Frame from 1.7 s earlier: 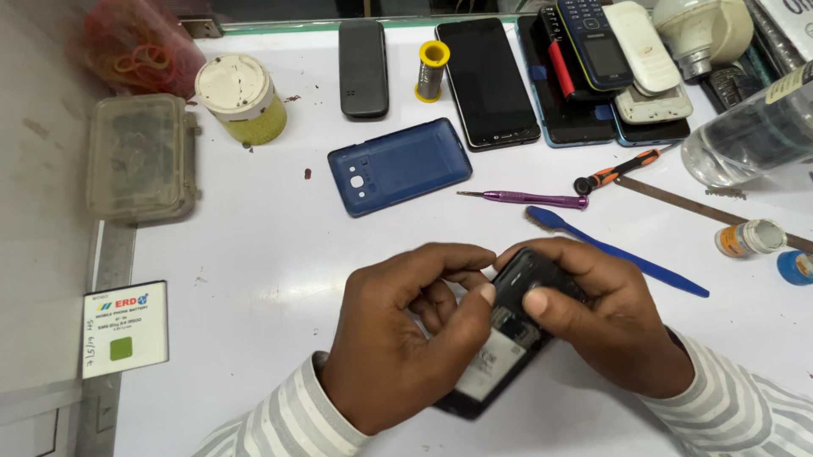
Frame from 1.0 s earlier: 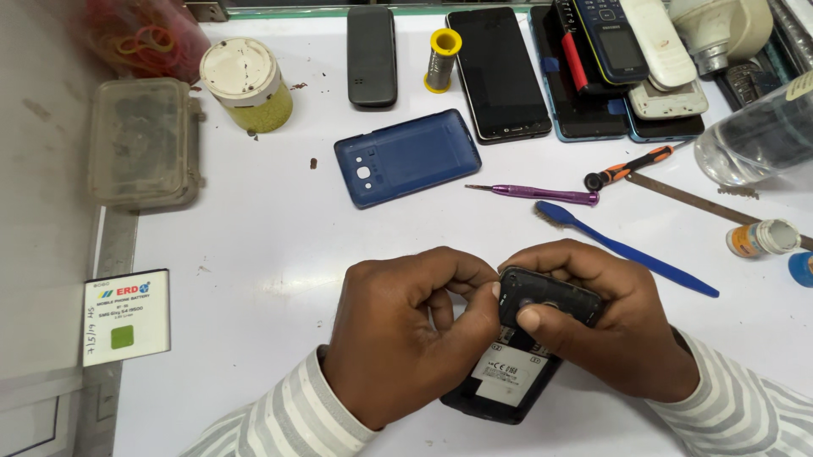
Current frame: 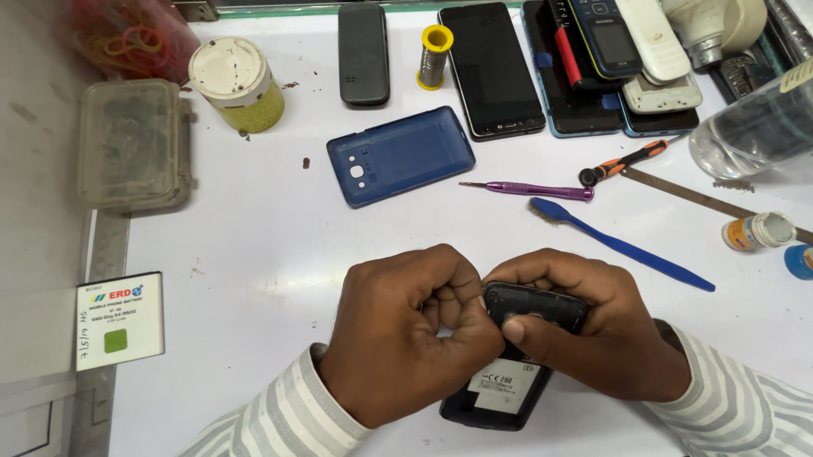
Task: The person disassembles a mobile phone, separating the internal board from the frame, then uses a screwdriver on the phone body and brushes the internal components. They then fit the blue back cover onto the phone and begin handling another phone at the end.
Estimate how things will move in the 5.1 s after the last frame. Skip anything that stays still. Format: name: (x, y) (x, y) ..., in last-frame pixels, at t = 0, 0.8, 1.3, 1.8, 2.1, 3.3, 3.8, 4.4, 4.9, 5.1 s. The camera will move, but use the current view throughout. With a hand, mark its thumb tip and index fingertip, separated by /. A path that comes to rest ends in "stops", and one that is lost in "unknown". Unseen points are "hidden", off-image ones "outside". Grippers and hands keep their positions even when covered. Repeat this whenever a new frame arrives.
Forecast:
black LG smartphone: (513, 355) (523, 343) (520, 349) (514, 357) (513, 355) (392, 200) (406, 196) (422, 194) (441, 213) (443, 221)
blue LG back cover: (400, 156) (400, 156) (400, 156) (400, 156) (400, 156) (400, 156) (338, 144) (512, 127) (488, 190) (476, 207)
left hand: (484, 320)/(463, 314) (469, 304)/(468, 286) (490, 305)/(481, 294) (480, 310)/(460, 309) (470, 297)/(450, 290) (346, 163)/(380, 194) (352, 167)/(391, 179) (369, 170)/(408, 177) (404, 192)/(446, 201) (417, 205)/(458, 211)
right hand: (514, 326)/(494, 289) (531, 306)/(514, 270) (520, 317)/(504, 281) (512, 324)/(494, 286) (518, 318)/(501, 281) (496, 254)/(486, 206) (449, 195)/(444, 171) (574, 130)/(551, 114) (541, 187)/(531, 165) (512, 230)/(511, 191)

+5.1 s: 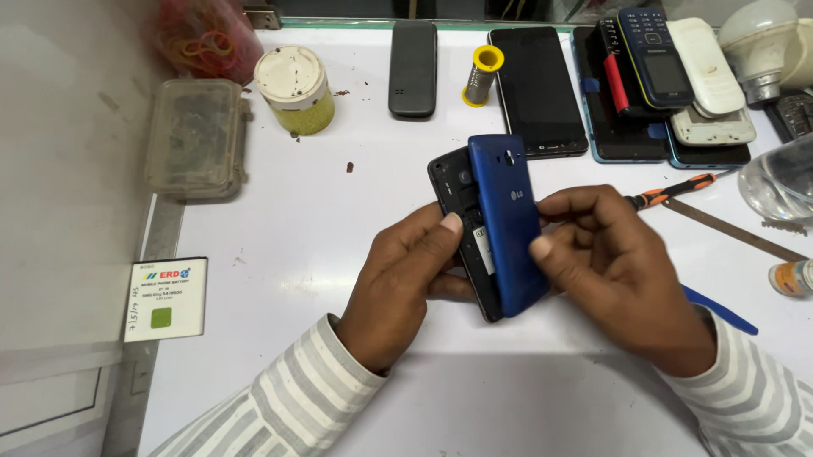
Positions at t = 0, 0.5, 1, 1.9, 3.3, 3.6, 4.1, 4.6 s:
black LG smartphone: (474, 235) (487, 218) (492, 218) (483, 216) (514, 314) (515, 285) (507, 233) (486, 205)
blue LG back cover: (509, 223) (540, 197) (505, 213) (484, 215) (516, 315) (518, 286) (510, 233) (490, 206)
left hand: (451, 216)/(489, 226) (449, 215)/(485, 208) (455, 217)/(488, 203) (455, 216)/(473, 193) (481, 240)/(498, 259) (489, 251)/(500, 273) (478, 242)/(487, 253) (461, 223)/(475, 223)
right hand: (542, 250)/(544, 211) (524, 280)/(565, 191) (498, 290)/(543, 196) (539, 242)/(532, 210) (561, 226)/(536, 260) (580, 207)/(546, 241) (557, 223)/(515, 246) (538, 236)/(509, 250)

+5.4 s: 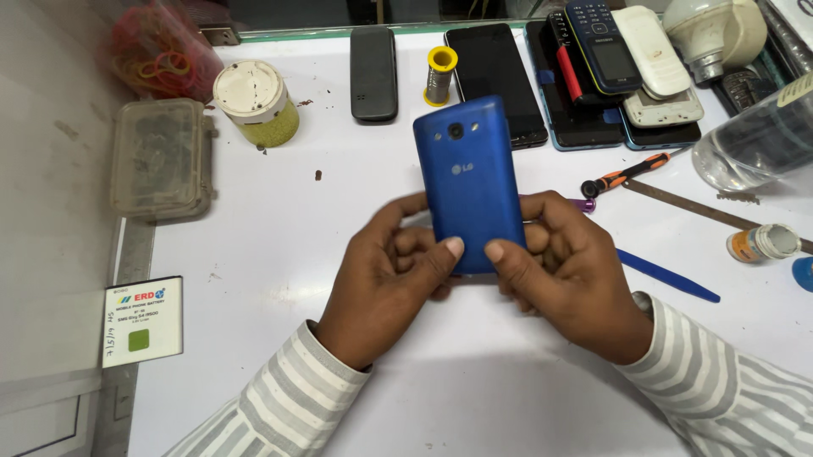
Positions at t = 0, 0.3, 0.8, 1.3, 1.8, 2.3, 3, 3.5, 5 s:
black LG smartphone: (469, 187) (439, 238) (418, 226) (394, 206) (358, 192) (365, 190) (359, 186) (372, 165) (395, 85)
blue LG back cover: (469, 187) (434, 240) (402, 230) hidden hidden hidden hidden hidden hidden
dark grey feature phone: (373, 75) (373, 75) (373, 75) (373, 75) (373, 75) (373, 75) (404, 134) (453, 273) (469, 239)
dark grey feature phone back cover: (373, 75) (373, 75) (373, 75) (373, 75) (373, 75) (373, 75) (404, 134) (453, 273) (476, 235)
yellow solder wire spool: (440, 76) (440, 76) (440, 76) (440, 76) (442, 81) (438, 30) (437, 21) stops
left hand: (458, 245)/(442, 206) (468, 249)/(436, 201) (423, 216)/(445, 207) (379, 203)/(392, 195) (349, 189)/(358, 192) (360, 190)/(367, 196) (352, 210)/(357, 191) (370, 176)/(375, 167) (439, 209)/(457, 206)
right hand: (496, 253)/(496, 227) (464, 313)/(468, 244) (468, 298)/(465, 224) (486, 263)/(484, 225) (447, 110)/(453, 55) (426, 61)/(447, 22) (410, 172)/(441, 134) (457, 308)/(473, 256) (461, 271)/(465, 216)

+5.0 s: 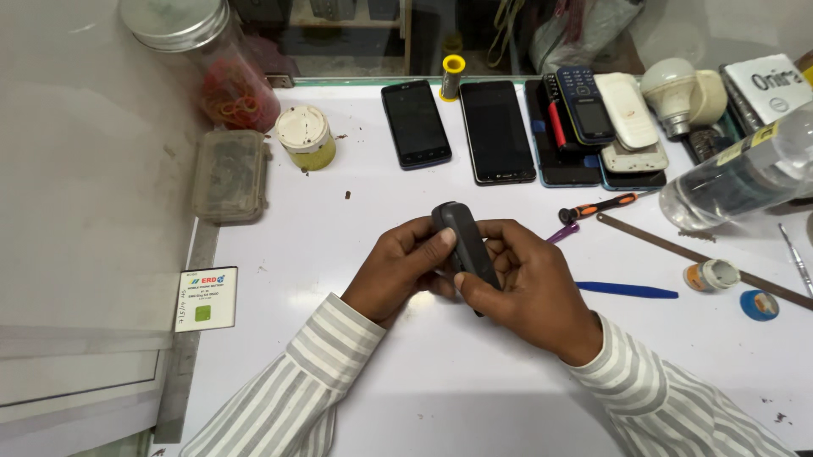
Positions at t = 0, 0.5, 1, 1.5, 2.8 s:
dark grey feature phone: (465, 254) (453, 256) (454, 254) (454, 257) (420, 295)
dark grey feature phone back cover: (471, 251) (480, 234) (463, 249) (462, 252) (420, 294)
left hand: (444, 228)/(462, 227) (432, 234)/(457, 224) (438, 242)/(453, 224) (440, 243)/(453, 228) (425, 239)/(448, 278)
right hand: (461, 282)/(467, 236) (478, 270)/(477, 226) (449, 295)/(464, 232) (446, 301)/(465, 243) (459, 320)/(442, 251)

